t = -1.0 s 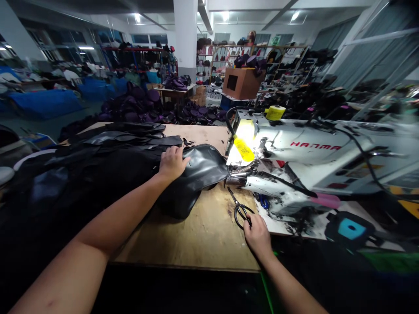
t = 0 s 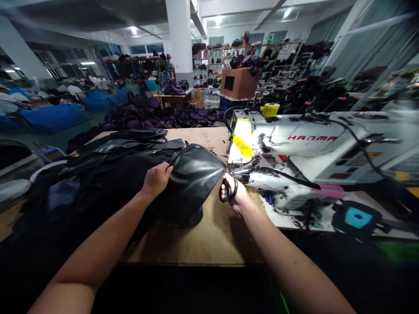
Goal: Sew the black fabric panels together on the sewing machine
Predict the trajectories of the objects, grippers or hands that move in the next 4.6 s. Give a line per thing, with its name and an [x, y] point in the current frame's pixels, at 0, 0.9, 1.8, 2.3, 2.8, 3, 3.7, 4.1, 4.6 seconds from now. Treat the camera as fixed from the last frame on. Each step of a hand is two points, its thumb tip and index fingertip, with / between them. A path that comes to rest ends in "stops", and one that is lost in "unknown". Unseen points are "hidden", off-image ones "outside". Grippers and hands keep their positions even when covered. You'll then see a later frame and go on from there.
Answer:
black scissors: [228, 186] hidden hidden hidden [232, 215] [241, 221] [241, 221] [241, 221] hidden
black fabric panel with large cutout: hidden hidden hidden hidden outside [101, 308] [186, 231] [204, 247] [200, 235]
left hand: [170, 168]/[169, 172] [150, 229]/[149, 220] [8, 264]/[29, 260] [115, 311]/[106, 301] outside [63, 312]/[93, 294] [160, 212]/[169, 192] [161, 252]/[172, 249] [192, 207]/[194, 200]

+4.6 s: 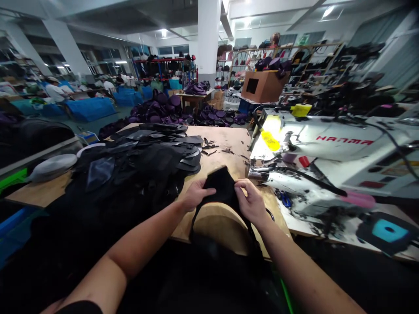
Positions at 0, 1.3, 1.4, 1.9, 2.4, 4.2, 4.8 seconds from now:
black fabric panel with large cutout: [221, 214] [232, 217] [233, 218] [233, 213] [233, 207] [228, 216] [236, 247]
rounded black fabric panel: hidden hidden hidden hidden hidden [293, 245] [225, 208]

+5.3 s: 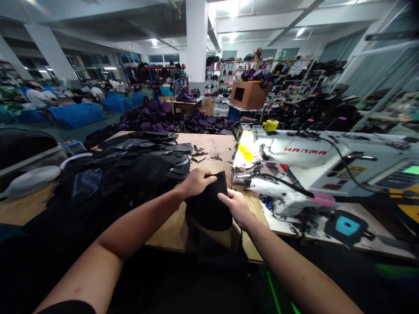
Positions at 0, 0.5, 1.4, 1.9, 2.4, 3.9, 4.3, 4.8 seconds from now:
black fabric panel with large cutout: [215, 244] [213, 233] [213, 234] [218, 231] [219, 234] [224, 236] [228, 231] [224, 227]
rounded black fabric panel: [211, 204] [209, 199] [213, 205] [219, 202] [221, 197] [223, 187] stops
left hand: [217, 177]/[216, 182] [217, 176]/[211, 180] [227, 176]/[230, 179] unknown
right hand: [218, 194]/[216, 196] [218, 191]/[217, 197] [229, 180]/[232, 188] [234, 177]/[235, 184] unknown

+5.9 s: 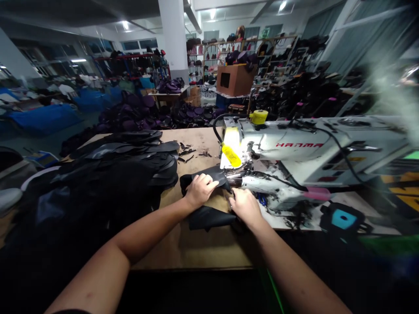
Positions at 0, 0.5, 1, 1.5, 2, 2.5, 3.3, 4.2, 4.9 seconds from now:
black fabric panel with large cutout: [209, 212] [211, 217] [211, 215] [207, 217] [209, 220] [205, 218] [210, 212] [208, 200] [213, 203]
rounded black fabric panel: [200, 179] [202, 176] [202, 174] [190, 180] [189, 180] [187, 182] [203, 175] [201, 171] [198, 172]
left hand: [215, 187]/[218, 185] [217, 188]/[218, 188] [220, 183]/[216, 184] [218, 186]/[216, 186] [220, 186]/[218, 185] [220, 191]/[219, 187] [225, 186]/[221, 187] [228, 185]/[223, 184] [213, 186]/[217, 182]
right hand: [235, 198]/[232, 193] [233, 199]/[227, 199] [231, 199]/[224, 194] [272, 200]/[276, 193] [230, 194]/[230, 192] [229, 196]/[226, 195] [231, 187]/[227, 190] [230, 187]/[230, 190] [232, 189]/[235, 191]

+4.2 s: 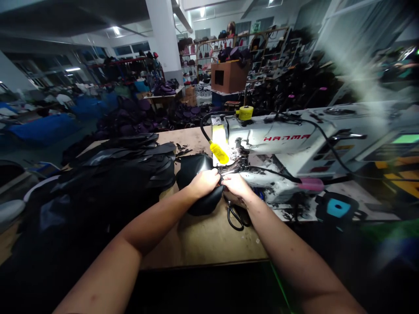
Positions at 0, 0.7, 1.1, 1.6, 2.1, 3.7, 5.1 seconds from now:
black fabric panel with large cutout: [202, 197] [207, 199] [202, 197] [204, 204] [207, 204] hidden [194, 182]
rounded black fabric panel: [193, 169] [190, 170] [180, 172] [179, 172] [181, 170] hidden [179, 187]
left hand: [221, 181]/[216, 180] [206, 183]/[210, 179] [211, 174]/[213, 172] [211, 173]/[208, 173] [217, 180]/[211, 179] unknown
right hand: [223, 183]/[223, 186] [225, 184]/[227, 186] [217, 183]/[221, 188] [219, 194]/[215, 188] [219, 193]/[217, 192] unknown

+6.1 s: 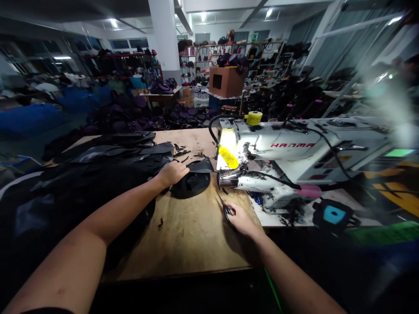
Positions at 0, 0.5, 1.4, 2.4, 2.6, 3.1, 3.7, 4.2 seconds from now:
black scissors: [227, 209] [224, 207] [229, 235] [229, 235] [229, 235] [229, 235] [229, 235] hidden
black fabric panel with large cutout: [192, 180] [180, 202] [187, 222] hidden hidden [183, 240] [193, 221] [175, 207]
large glossy black panel with seam: hidden hidden [115, 211] [189, 246] [194, 255] [198, 294] outside [207, 251]
left hand: [187, 171]/[186, 174] [178, 166]/[175, 168] [131, 202]/[127, 192] [157, 189]/[160, 177] [175, 205]/[172, 208] [176, 276]/[174, 268] [196, 236]/[187, 216] [168, 198]/[179, 195]
right hand: [225, 214]/[223, 205] [222, 208]/[223, 202] [204, 216]/[212, 218] [189, 192]/[197, 170] [217, 207]/[220, 188] unknown

